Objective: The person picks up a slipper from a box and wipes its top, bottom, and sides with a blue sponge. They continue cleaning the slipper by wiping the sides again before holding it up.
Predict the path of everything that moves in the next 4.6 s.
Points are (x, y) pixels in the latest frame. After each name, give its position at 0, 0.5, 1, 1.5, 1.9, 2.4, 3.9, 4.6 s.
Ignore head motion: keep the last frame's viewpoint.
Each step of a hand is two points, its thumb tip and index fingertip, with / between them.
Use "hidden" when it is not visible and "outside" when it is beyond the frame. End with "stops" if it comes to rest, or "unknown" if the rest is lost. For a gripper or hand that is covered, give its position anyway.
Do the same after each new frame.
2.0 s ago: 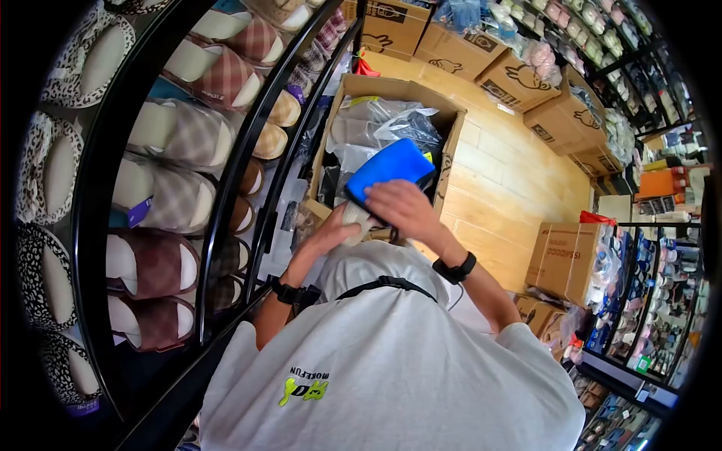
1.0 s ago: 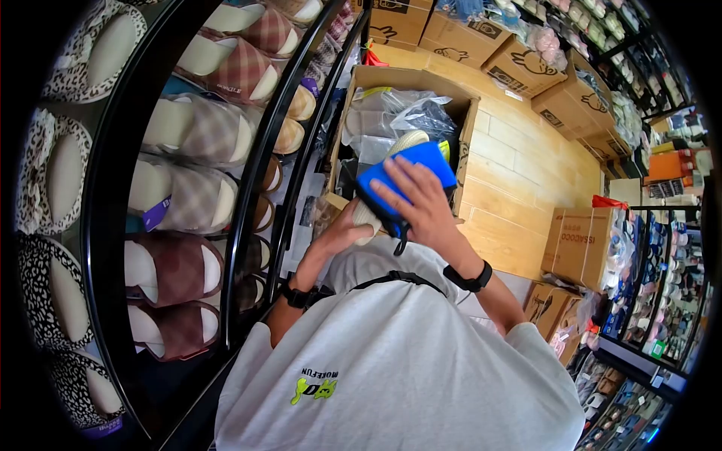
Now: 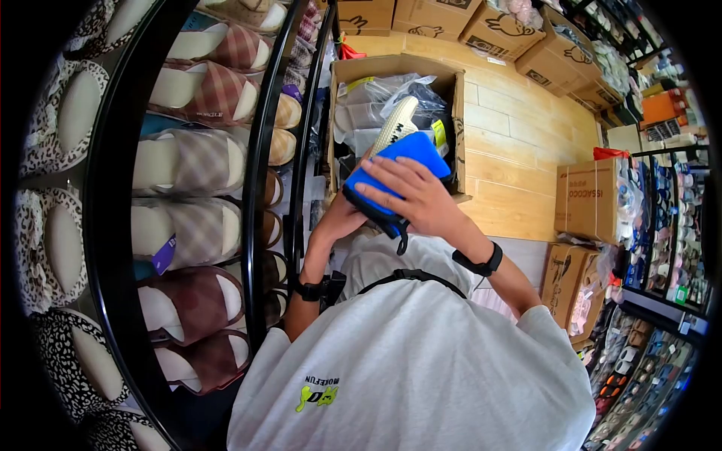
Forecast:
cream slippers with rabbit print: (393, 130) (396, 123) (403, 124) (417, 138) (422, 124) (390, 219) (405, 274) (502, 184)
blue sponge cloth with black trim: (396, 176) (403, 163) (400, 172) (412, 185) (418, 182) (420, 191) (443, 275) (496, 240)
left hand: (380, 204)/(375, 164) (375, 202)/(373, 160) (385, 206)/(377, 162) (401, 213)/(393, 166) (406, 211)/(409, 169) (412, 255)/(377, 187) (414, 299)/(409, 249) (456, 259)/(467, 212)
right hand: (392, 207)/(359, 178) (393, 194)/(366, 151) (388, 200)/(360, 161) (404, 211)/(374, 176) (399, 203)/(376, 176) (398, 215)/(379, 178) (426, 289)/(402, 280) (469, 253)/(458, 226)

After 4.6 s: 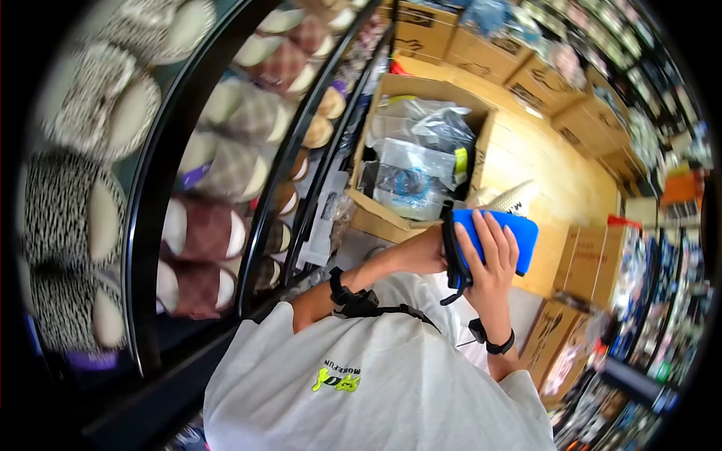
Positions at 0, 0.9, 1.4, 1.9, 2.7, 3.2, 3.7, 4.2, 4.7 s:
cream slippers with rabbit print: (505, 204) (515, 242) (520, 271) (507, 270) (511, 275) (530, 294) (528, 323) (534, 342) (529, 350)
blue sponge cloth with black trim: (489, 244) (490, 291) (496, 320) (476, 311) (484, 311) (501, 328) (503, 361) (508, 384) (495, 385)
left hand: (450, 264)/(469, 223) (448, 283)/(474, 243) (457, 299)/(485, 266) (452, 298)/(483, 267) (449, 304)/(477, 274) (471, 318)/(498, 293) (463, 333)/(501, 311) (464, 339)/(520, 325) (459, 355)/(497, 339)
right hand: (463, 253)/(457, 222) (462, 290)/(482, 258) (466, 311)/(495, 290) (449, 308)/(462, 285) (454, 307)/(469, 286) (474, 321)/(496, 301) (482, 349)/(514, 337) (485, 370)/(518, 365) (474, 373)/(499, 363)

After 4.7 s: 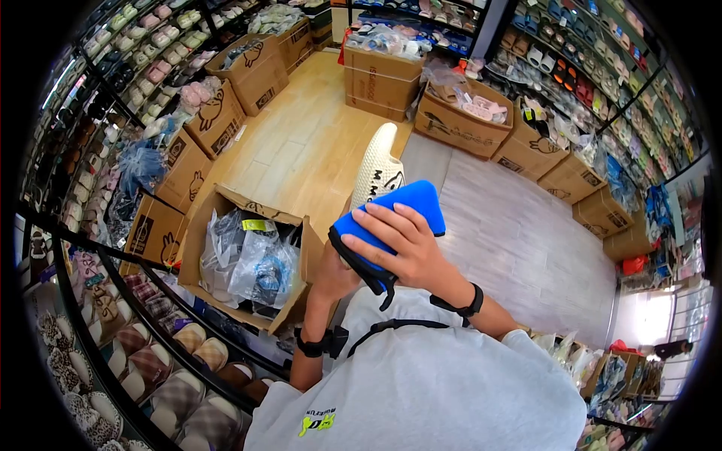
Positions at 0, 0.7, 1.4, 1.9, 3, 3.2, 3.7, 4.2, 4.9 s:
cream slippers with rabbit print: (377, 180) (354, 176) (380, 184) (384, 199) (391, 189) (393, 200) (395, 197) (395, 192) (403, 188)
blue sponge cloth with black trim: (387, 227) (363, 215) (397, 223) (400, 243) (413, 234) (408, 247) (404, 251) (414, 242) (417, 231)
left hand: (377, 258)/(362, 218) (360, 253)/(336, 211) (380, 267)/(364, 223) (381, 271)/(362, 231) (378, 265)/(364, 214) (384, 267)/(368, 210) (384, 269)/(375, 228) (384, 268)/(372, 228) (391, 267)/(379, 226)
right hand: (374, 251)/(346, 233) (350, 246)/(325, 214) (379, 252)/(365, 217) (381, 273)/(366, 247) (388, 260)/(386, 226) (384, 271)/(378, 243) (386, 273)/(370, 253) (391, 267)/(381, 239) (399, 250)/(383, 235)

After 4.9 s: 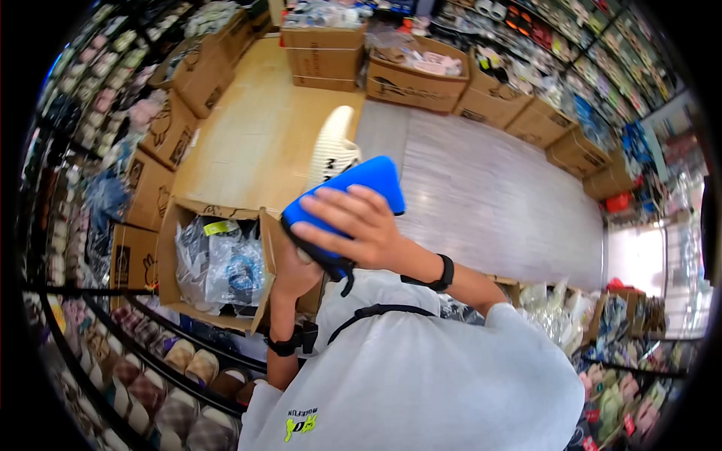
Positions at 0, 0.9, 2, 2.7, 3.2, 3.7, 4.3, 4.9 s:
cream slippers with rabbit print: (332, 160) (391, 143) (476, 155) (490, 226) (495, 231) (520, 244) (514, 274) (515, 279)
blue sponge cloth with black trim: (342, 207) (401, 170) (503, 171) (472, 224) (485, 239) (521, 268) (507, 306) (505, 302)
left hand: (336, 248)/(314, 206) (363, 212)/(365, 163) (413, 201)/(420, 178) (409, 215)/(427, 207) (415, 224)/(438, 211) (443, 246)/(467, 240) (439, 295)/(467, 269) (446, 294)/(474, 279)
right hand: (328, 231)/(302, 220) (383, 191)/(367, 172) (478, 170)/(491, 146) (452, 208)/(467, 187) (465, 227)/(476, 203) (499, 257)/(520, 238) (478, 297)/(498, 279) (480, 296)/(497, 277)

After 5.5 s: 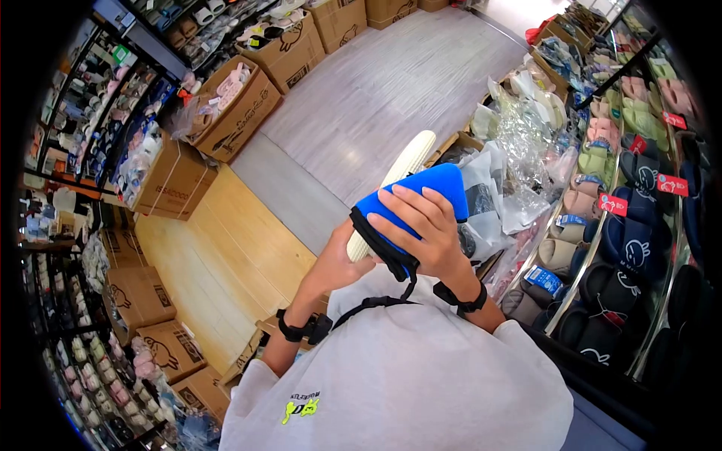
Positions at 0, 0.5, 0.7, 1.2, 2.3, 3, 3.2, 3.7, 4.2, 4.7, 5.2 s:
cream slippers with rabbit print: (404, 166) (403, 173) (398, 182) (392, 176) (377, 183) (373, 190) (366, 193) (368, 184) (372, 192) (367, 187) (372, 180)
blue sponge cloth with black trim: (408, 211) (405, 218) (396, 229) (391, 229) (384, 228) (388, 232) (395, 220) (381, 226) (376, 239) (382, 228) (382, 228)
left hand: (379, 254)/(377, 211) (373, 264)/(377, 215) (379, 269)/(377, 210) (377, 269)/(370, 223) (354, 269)/(354, 213) (349, 272)/(355, 226) (346, 272)/(348, 214) (351, 271)/(349, 222) (364, 274)/(352, 211) (346, 272)/(348, 218) (360, 265)/(350, 221)
right hand: (385, 239)/(371, 211) (379, 247)/(367, 218) (380, 258)/(357, 243) (375, 254)/(349, 238) (367, 253)/(344, 237) (365, 257)/(348, 237) (374, 243)/(359, 216) (361, 249)/(338, 229) (357, 266)/(332, 254) (362, 259)/(343, 235) (359, 251)/(341, 228)

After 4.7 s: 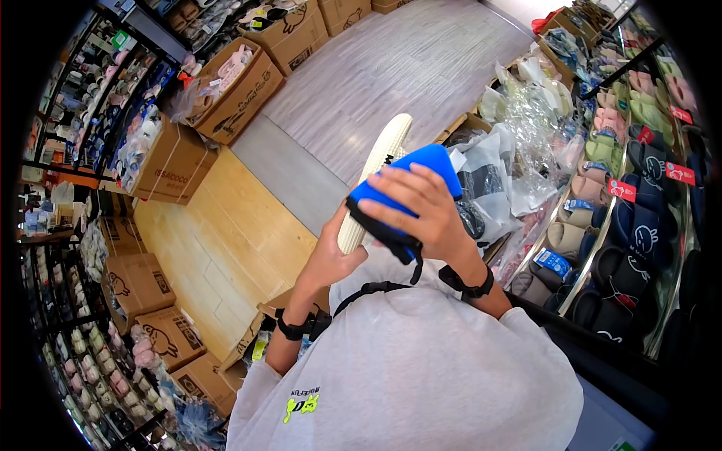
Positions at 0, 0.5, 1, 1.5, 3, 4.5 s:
cream slippers with rabbit print: (382, 157) (388, 149) (385, 156) (379, 161) (391, 121) (490, 233)
blue sponge cloth with black trim: (404, 194) (404, 194) (397, 203) (391, 204) (393, 166) (485, 258)
left hand: (358, 246)/(362, 189) (374, 238)/(364, 191) (369, 237)/(362, 177) (369, 241)/(359, 181) (363, 218)/(355, 176) (415, 197)/(441, 203)
right hand: (382, 228)/(362, 200) (379, 219)/(362, 192) (375, 231)/(352, 213) (372, 239)/(346, 223) (375, 193)/(350, 171) (459, 229)/(492, 206)

